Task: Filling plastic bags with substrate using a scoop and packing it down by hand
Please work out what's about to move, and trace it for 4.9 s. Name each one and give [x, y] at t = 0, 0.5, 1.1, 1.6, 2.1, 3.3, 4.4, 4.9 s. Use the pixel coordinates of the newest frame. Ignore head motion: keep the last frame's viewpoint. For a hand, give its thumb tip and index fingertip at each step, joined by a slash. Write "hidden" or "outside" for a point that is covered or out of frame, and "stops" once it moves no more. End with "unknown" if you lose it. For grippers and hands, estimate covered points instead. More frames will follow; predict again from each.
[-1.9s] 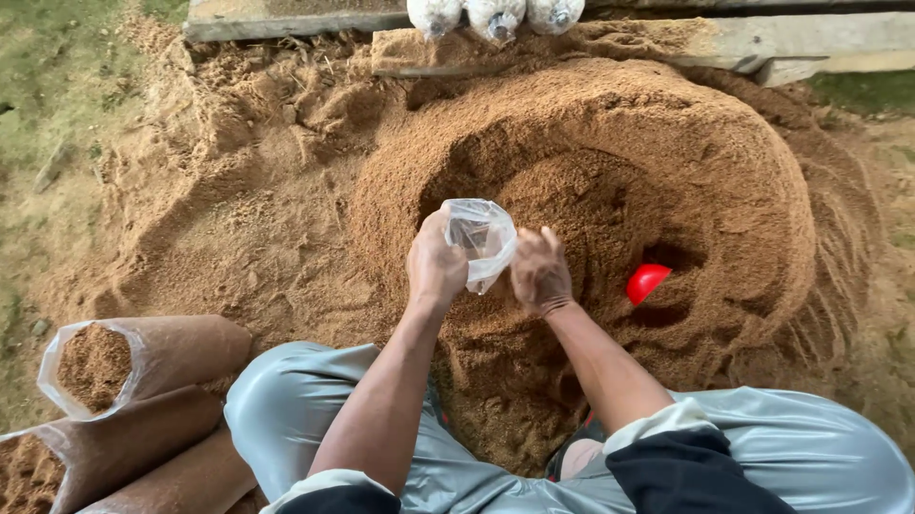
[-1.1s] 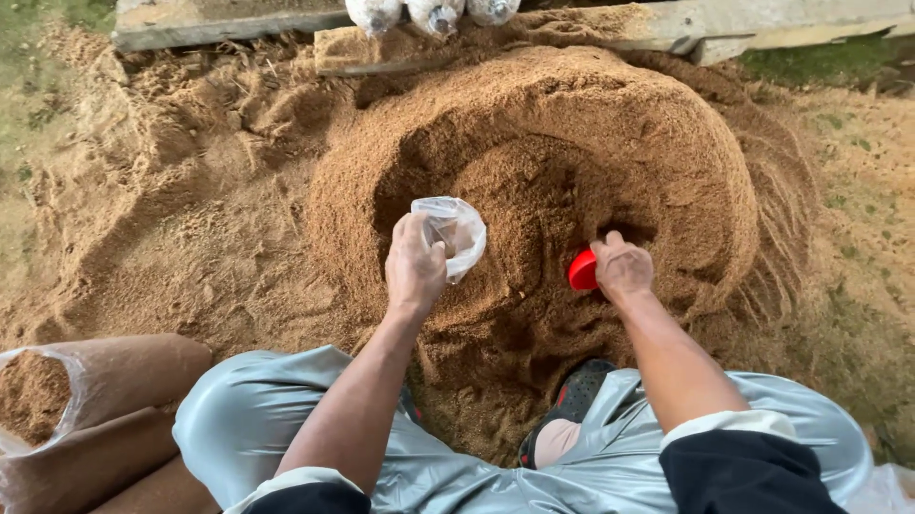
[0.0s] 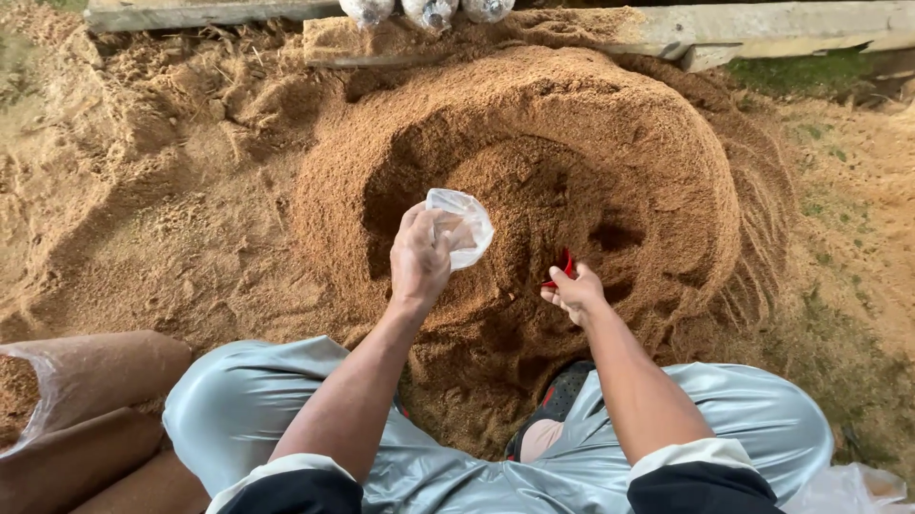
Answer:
clear plastic bag: [460, 227] [462, 233] [461, 239] [457, 236] [458, 235] [450, 246] [459, 235] [460, 239]
red plastic scoop: [562, 270] [553, 237] [485, 221] [565, 193] [578, 248] [458, 225] [573, 243] [511, 214]
left hand: [447, 231]/[447, 213] [443, 234]/[447, 209] [445, 241]/[445, 207] [436, 246]/[433, 210] [438, 246]/[450, 229] stops
right hand: [558, 269]/[583, 266] [560, 239]/[559, 230] [474, 235]/[500, 197] [552, 200]/[581, 180] [568, 250]/[588, 239] [461, 248]/[479, 210] [581, 242]/[584, 240] [517, 214]/[525, 206]

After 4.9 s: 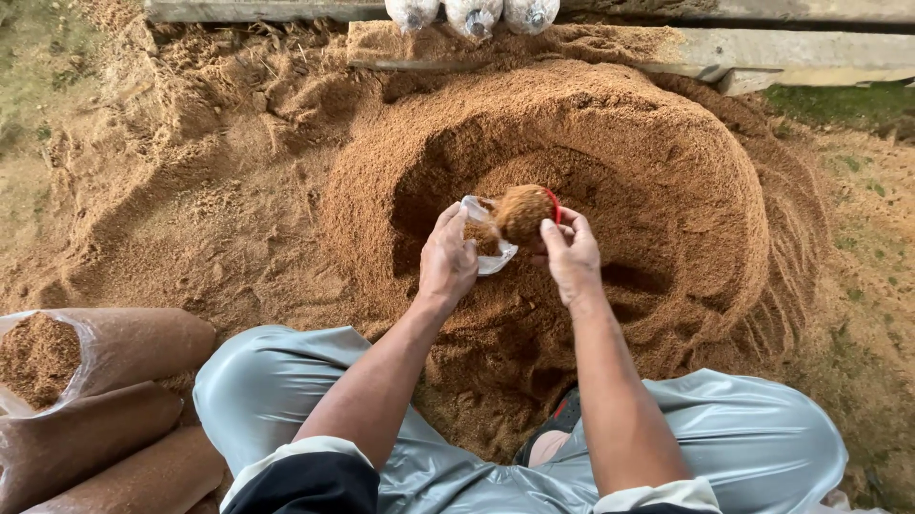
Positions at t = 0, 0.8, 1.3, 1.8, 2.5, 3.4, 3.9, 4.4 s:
clear plastic bag: [485, 237] [481, 236] [479, 239] [473, 240] [472, 243] [472, 248] [486, 232] [502, 245]
red plastic scoop: [540, 214] [566, 250] [565, 262] [565, 262] [565, 262] [565, 262] [565, 262] hidden
left hand: [469, 241]/[469, 208] [457, 246]/[457, 215] [447, 246]/[453, 217] [450, 251]/[459, 226] [449, 251]/[456, 231] [452, 255]/[456, 230] [428, 229]/[440, 245] [454, 229]/[455, 234]
right hand: [543, 216]/[551, 210] [553, 256]/[571, 239] [517, 235]/[518, 217] [473, 237]/[470, 240] [471, 248]/[468, 260] [473, 257]/[467, 262] [506, 238]/[499, 247] [487, 298]/[495, 268]

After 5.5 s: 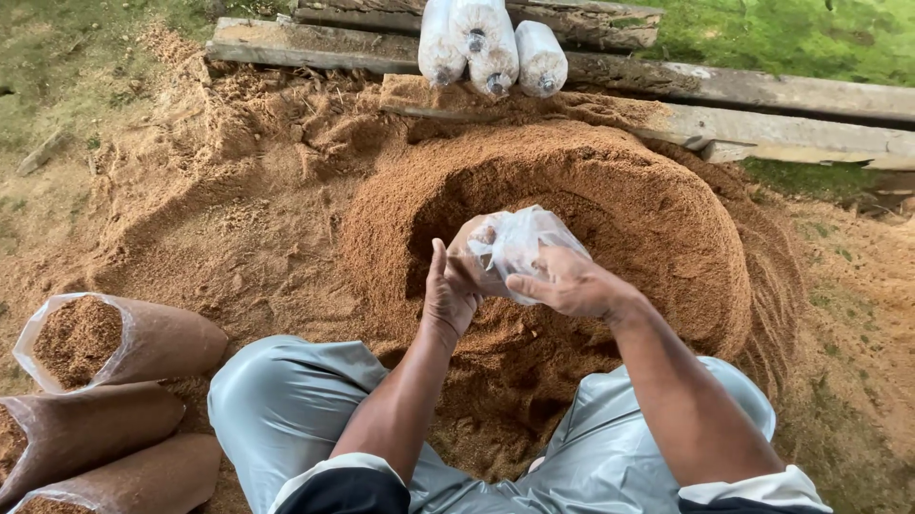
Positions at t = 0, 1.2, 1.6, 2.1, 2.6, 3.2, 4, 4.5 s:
clear plastic bag: [508, 254] [513, 262] [514, 271] [515, 276] [491, 260] [465, 272] stops
red plastic scoop: [568, 284] [568, 284] [568, 284] [568, 284] [568, 284] [568, 284] [565, 280] [607, 294]
left hand: [431, 233]/[472, 239] [453, 236]/[481, 240] [462, 243]/[483, 252] [465, 248]/[484, 256] [433, 244]/[456, 247] [452, 258]/[427, 262] [484, 295]/[458, 272] [462, 275]/[452, 277]
right hand: [508, 288]/[515, 272] [515, 307]/[509, 280] [498, 323]/[512, 267] [493, 332]/[504, 278] [509, 274]/[516, 289] [479, 284]/[481, 283] [551, 296]/[575, 273] [595, 301]/[618, 291]

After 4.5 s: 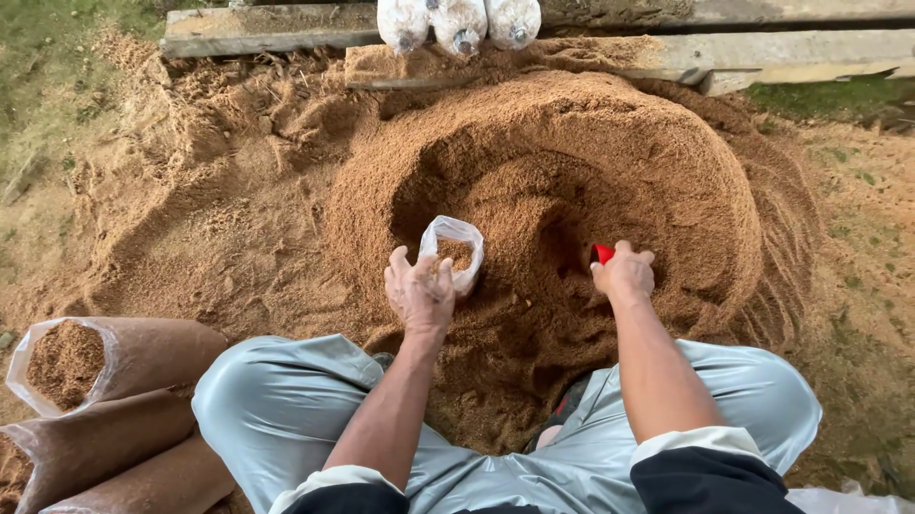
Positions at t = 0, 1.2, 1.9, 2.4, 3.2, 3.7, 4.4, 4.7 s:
red plastic scoop: [605, 256] [558, 237] [478, 230] [552, 210] [557, 253] stops
left hand: [446, 259]/[437, 262] [450, 272]/[446, 238] [448, 260]/[443, 232] [431, 264]/[402, 251] [425, 261]/[425, 254] [424, 259]/[425, 249] [425, 266]/[425, 255] [422, 267]/[422, 254]
right hand: [593, 264]/[616, 251] [568, 227]/[565, 227] [468, 244]/[485, 215] [535, 223]/[557, 202] [458, 291]/[462, 281] [454, 303]/[459, 290] [448, 310]/[461, 289] [455, 301]/[461, 298]

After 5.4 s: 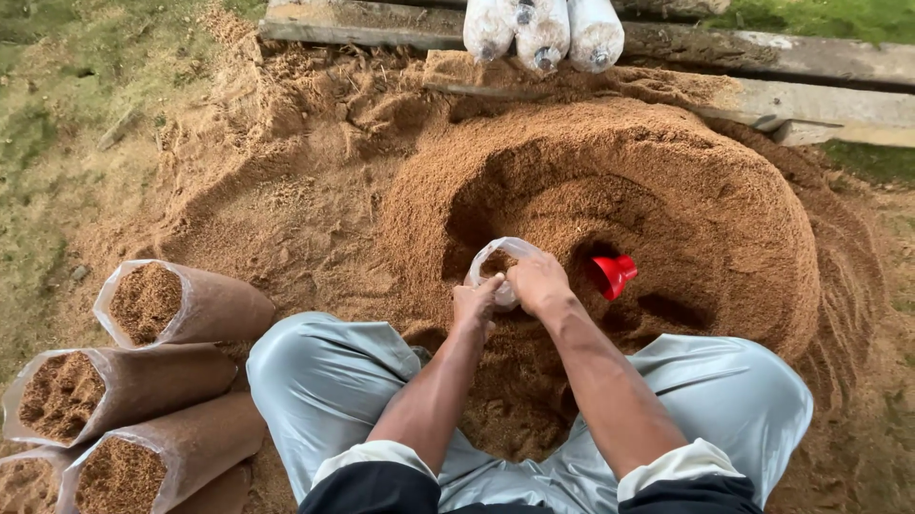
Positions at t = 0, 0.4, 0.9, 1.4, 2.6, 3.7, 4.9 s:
left hand: [512, 274]/[479, 281] [498, 272]/[480, 261] [485, 265]/[485, 254] [491, 261]/[484, 259] [485, 264]/[481, 258] [506, 253]/[480, 264] [495, 253]/[483, 241]
right hand: [520, 282]/[518, 286] [516, 305]/[506, 294] [502, 292]/[499, 285] [520, 284]/[518, 293] [507, 321]/[513, 289] [601, 279]/[620, 266] [632, 250]/[637, 257]

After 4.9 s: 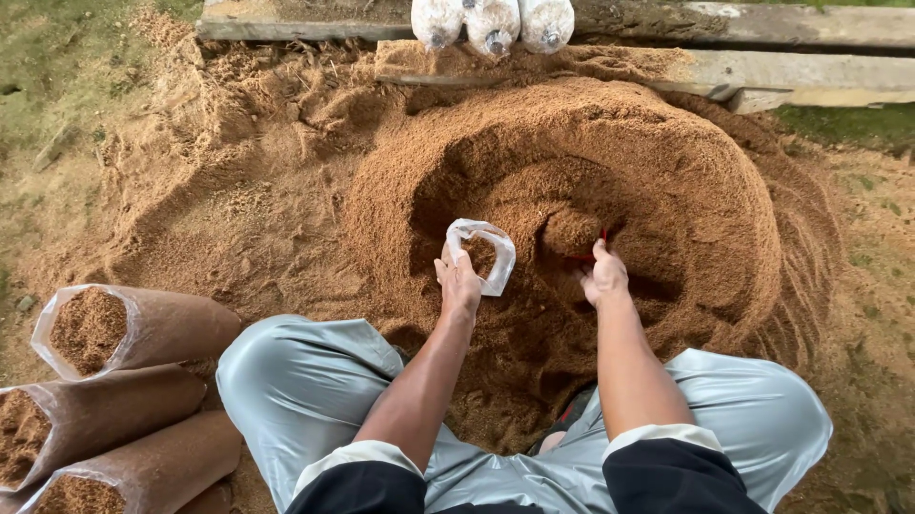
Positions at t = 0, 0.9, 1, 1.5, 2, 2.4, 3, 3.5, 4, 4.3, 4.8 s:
red plastic scoop: [586, 243] [498, 235] [477, 245] [542, 246] [561, 288] stops
right hand: [600, 233]/[605, 239] [507, 232]/[527, 208] [491, 247]/[511, 215] [546, 241]/[568, 223] [527, 252]/[529, 228] [484, 300]/[479, 286] [462, 290]/[466, 268] [485, 289]/[483, 294] [497, 307]/[492, 305] [483, 303]/[479, 307] [493, 290]/[486, 286]

